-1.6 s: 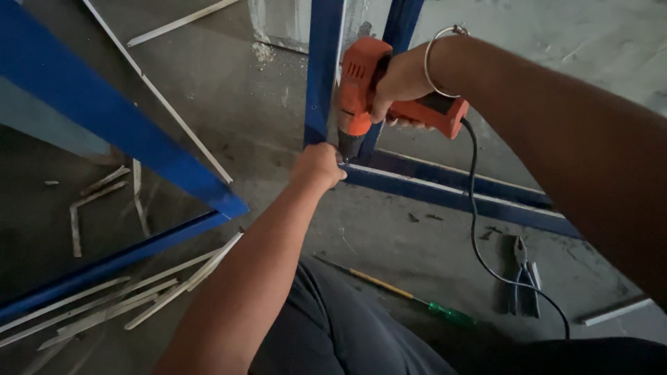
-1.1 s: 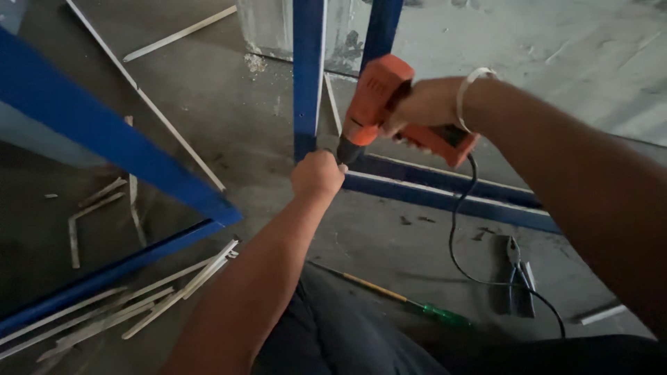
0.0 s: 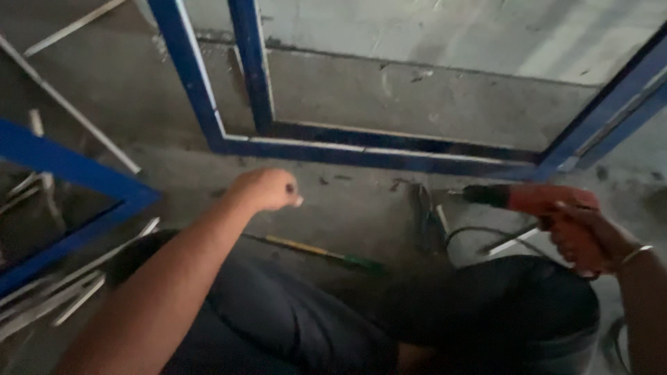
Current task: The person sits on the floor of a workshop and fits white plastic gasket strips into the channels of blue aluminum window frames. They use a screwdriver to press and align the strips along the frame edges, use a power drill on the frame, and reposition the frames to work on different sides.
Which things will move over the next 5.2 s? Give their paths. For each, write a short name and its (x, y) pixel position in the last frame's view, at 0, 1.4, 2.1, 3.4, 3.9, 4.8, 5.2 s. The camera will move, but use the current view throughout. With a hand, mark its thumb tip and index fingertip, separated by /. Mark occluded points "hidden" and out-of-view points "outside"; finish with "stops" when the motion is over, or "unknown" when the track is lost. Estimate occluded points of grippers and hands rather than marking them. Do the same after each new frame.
orange power drill: (547, 208) (534, 229) stops
green-handled screwdriver: (318, 253) (315, 134) (255, 81) (312, 104) (314, 103) (320, 104) (342, 107)
blue-handled pliers: (430, 217) (430, 217) (408, 211) (406, 212) (407, 213) (396, 213) (437, 135)
left hand: (299, 201)/(289, 194) (328, 116)/(327, 124) (266, 56)/(258, 70) (346, 111)/(317, 125) (348, 111)/(322, 126) (358, 107)/(342, 118) (376, 112)/(355, 122)
right hand: (556, 206)/(545, 225) (413, 215)/(433, 198) (397, 219)/(415, 198) (400, 223)/(416, 208) (399, 223)/(416, 208) (401, 208)/(397, 216) (435, 175)/(432, 158)

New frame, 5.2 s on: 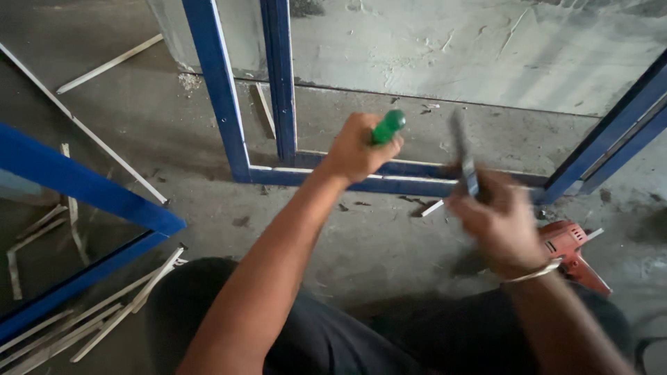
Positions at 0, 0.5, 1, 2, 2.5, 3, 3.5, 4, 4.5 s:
green-handled screwdriver: (377, 138) (374, 121) (350, 112) (354, 105) (370, 102) (366, 106) (363, 120) (365, 120) (374, 186)
blue-handled pliers: (466, 161) (497, 42) (404, 48) (414, 49) (492, 2) (424, 31) (402, 205) (397, 238) (397, 238)
left hand: (402, 142)/(381, 152) (396, 124)/(381, 136) (379, 105)/(368, 119) (382, 97)/(368, 114) (391, 104)/(377, 119) (384, 108)/(371, 122) (372, 149)/(364, 145) (322, 181)/(321, 164) (323, 180)/(317, 168)
right hand: (459, 199)/(454, 183) (447, 73)/(451, 45) (437, 59)/(425, 46) (455, 61)/(450, 42) (448, 74)/(432, 51) (435, 65)/(423, 41) (408, 216)/(410, 204) (410, 44)/(383, 54) (342, 171)/(351, 180)

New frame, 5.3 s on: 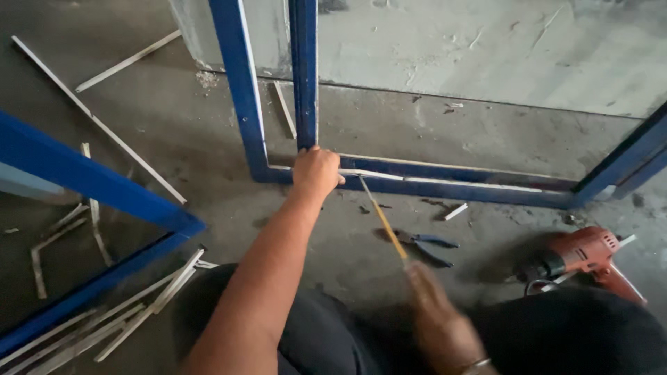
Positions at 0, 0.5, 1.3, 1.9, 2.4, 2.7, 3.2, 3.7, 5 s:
green-handled screwdriver: (401, 253) (423, 227) (443, 219) (421, 172) (394, 127) (398, 110) (374, 107) (372, 104) (427, 218)
blue-handled pliers: (419, 243) (419, 243) (419, 243) (419, 243) (419, 243) (419, 243) (419, 243) (482, 135) hidden
left hand: (341, 180)/(331, 168) (342, 183)/(333, 171) (347, 171)/(332, 168) (344, 169)/(335, 170) (346, 170)/(336, 169) (396, 136)/(391, 106) (413, 72)/(390, 109) (409, 75)/(390, 106) (470, 231)/(460, 226)
right hand: (437, 318)/(435, 297) (445, 260)/(450, 251) (475, 246)/(463, 219) (448, 176)/(454, 186) (397, 112)/(401, 116) (403, 42)/(404, 39) (408, 204)/(418, 187) (466, 140)/(473, 121) (451, 236)/(448, 219)

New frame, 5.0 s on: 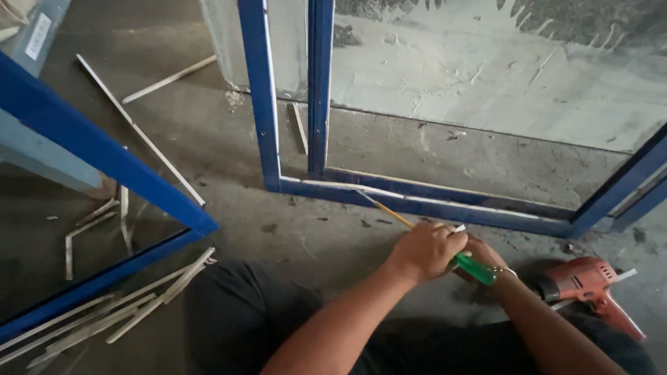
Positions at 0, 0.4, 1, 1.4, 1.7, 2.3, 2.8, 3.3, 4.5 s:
green-handled screwdriver: (425, 235) (416, 243) (402, 238) (421, 213) (411, 223) (412, 216) (410, 198) (408, 193) (392, 182)
white gasket strip: (357, 187) (356, 187) (351, 189) (351, 189) (351, 190) (352, 189) (352, 188) (352, 187) (339, 183)
left hand: (464, 250)/(455, 245) (443, 276)/(451, 253) (330, 183)/(329, 180) (333, 189)/(328, 183) (333, 191)/(329, 183) (333, 190)/(329, 182) (331, 188)/(330, 182) (331, 189)/(330, 184) (281, 187)/(254, 172)
right hand: (451, 258)/(448, 241) (444, 256)/(443, 242) (434, 273)/(416, 246) (452, 234)/(435, 222) (439, 243)/(427, 229) (432, 235)/(419, 219) (434, 214)/(422, 201) (433, 212)/(420, 198) (423, 190)/(416, 183)

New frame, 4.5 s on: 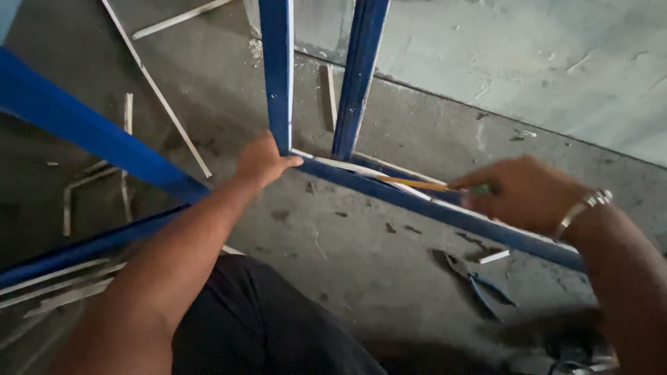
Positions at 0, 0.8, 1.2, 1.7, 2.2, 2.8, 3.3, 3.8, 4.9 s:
green-handled screwdriver: (432, 186) (443, 200) (428, 201) (425, 201) (419, 183) (424, 206) (422, 201) (412, 194) (407, 190)
right hand: (471, 205)/(462, 193) (477, 225)/(464, 210) (463, 234)/(454, 215) (458, 230)/(443, 207) (457, 204)/(449, 187) (450, 225)/(442, 208) (448, 227)/(436, 207) (439, 219)/(430, 201) (433, 218)/(423, 196)

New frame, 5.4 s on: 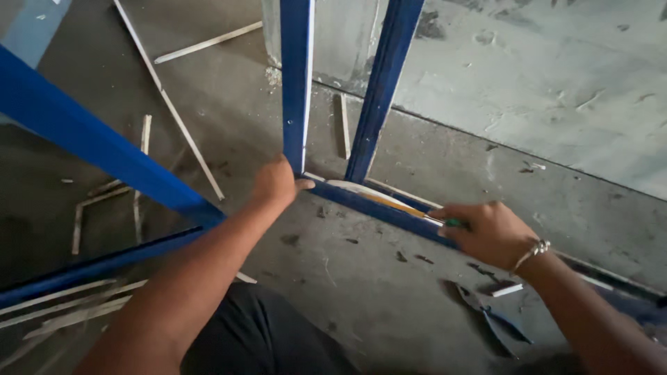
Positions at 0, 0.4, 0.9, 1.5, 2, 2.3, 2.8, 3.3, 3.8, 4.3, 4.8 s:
green-handled screwdriver: (412, 211) (403, 206) (405, 203) (406, 202) (413, 211) (384, 160) (421, 212) (411, 197) (414, 210) (395, 174) (417, 214)
white gasket strip: (373, 193) (373, 194) (376, 193) (379, 190) (378, 192) (385, 192) stops
left hand: (312, 185)/(284, 167) (313, 183)/(286, 162) (313, 181)/(283, 160) (317, 181)/(292, 159) (316, 184)/(297, 163) stops
right hand: (438, 233)/(431, 217) (440, 229)/(433, 212) (434, 218)/(424, 203) (442, 220)/(428, 201) (444, 230)/(431, 212) (414, 151)/(425, 160) (455, 239)/(440, 218) (442, 214)/(435, 202) (447, 240)/(432, 214) (422, 180)/(421, 174) (452, 245)/(434, 218)

